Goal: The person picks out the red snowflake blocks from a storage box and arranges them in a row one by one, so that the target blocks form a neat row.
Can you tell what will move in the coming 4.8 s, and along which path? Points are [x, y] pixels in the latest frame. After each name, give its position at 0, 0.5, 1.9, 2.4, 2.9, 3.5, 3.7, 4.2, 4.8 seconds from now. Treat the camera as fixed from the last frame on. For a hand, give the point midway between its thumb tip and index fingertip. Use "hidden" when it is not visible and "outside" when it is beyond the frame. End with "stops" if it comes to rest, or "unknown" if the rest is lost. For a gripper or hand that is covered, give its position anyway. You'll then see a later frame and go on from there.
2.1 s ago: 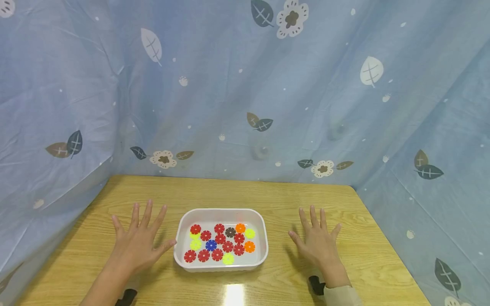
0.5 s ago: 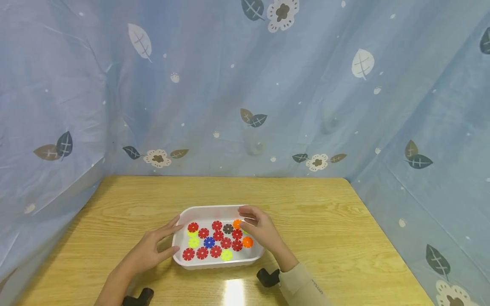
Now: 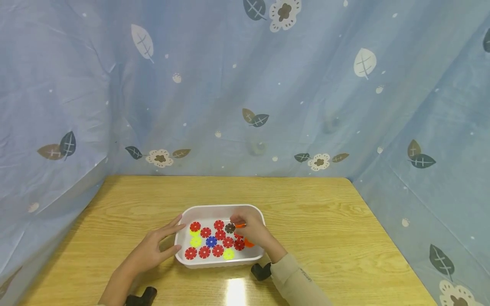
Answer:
red snowflake block: [238, 235] [238, 235] [238, 235] [237, 233] [232, 228] [268, 202] [276, 202] [274, 202] [271, 201]
right hand: [233, 228] [237, 234] [241, 237] [239, 238] [234, 229] [270, 202] [279, 201] stops

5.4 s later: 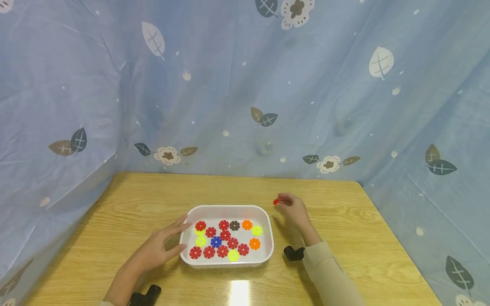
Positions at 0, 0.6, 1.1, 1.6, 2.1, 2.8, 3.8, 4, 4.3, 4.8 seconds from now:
red snowflake block: [243, 249] [243, 249] [243, 249] [243, 249] [242, 247] [240, 235] [289, 201] stops
right hand: [278, 201] [247, 225] [240, 244] [246, 251] [244, 253] [240, 236] [292, 200] stops

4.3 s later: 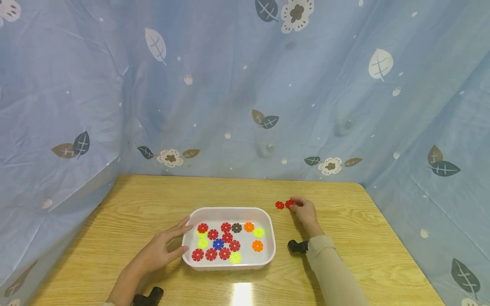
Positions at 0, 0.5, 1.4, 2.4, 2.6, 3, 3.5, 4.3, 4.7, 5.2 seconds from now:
right hand: [292, 203] [292, 204] [287, 207] [240, 223] [236, 228] [235, 240] [235, 246] [236, 250] [237, 249] [236, 240]

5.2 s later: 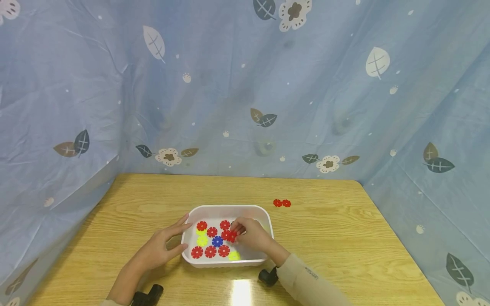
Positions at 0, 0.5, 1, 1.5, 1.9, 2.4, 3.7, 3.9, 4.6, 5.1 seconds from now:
red snowflake block: [232, 236] [245, 216] [281, 201] [294, 201] stops
right hand: [235, 238] [249, 217] [284, 203] [299, 201] [300, 203] [300, 203] [262, 210] [246, 216] [228, 231] [227, 236]

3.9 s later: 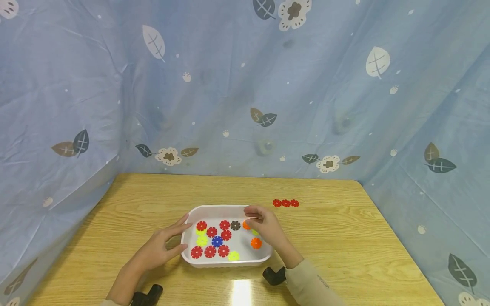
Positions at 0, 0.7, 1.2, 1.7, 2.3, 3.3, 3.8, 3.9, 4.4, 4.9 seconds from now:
red snowflake block: [226, 235] [226, 235] [226, 235] [227, 235] [228, 225] [292, 200] [304, 202] stops
right hand: [245, 216] [227, 231] [227, 236] [226, 240] [230, 226] [296, 200] [308, 202] [308, 203] [308, 204] [307, 199]

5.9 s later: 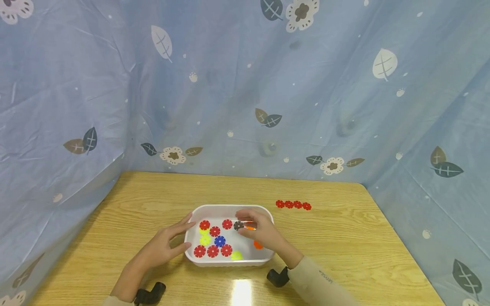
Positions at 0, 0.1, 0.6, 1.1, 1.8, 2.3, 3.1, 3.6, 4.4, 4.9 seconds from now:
red snowflake block: [227, 251] [227, 251] [227, 251] [226, 249] [225, 242] [235, 230] [298, 202] [316, 203] stops
right hand: [237, 224] [232, 231] [226, 250] [225, 252] [225, 243] [238, 230] [302, 201] [321, 204] stops

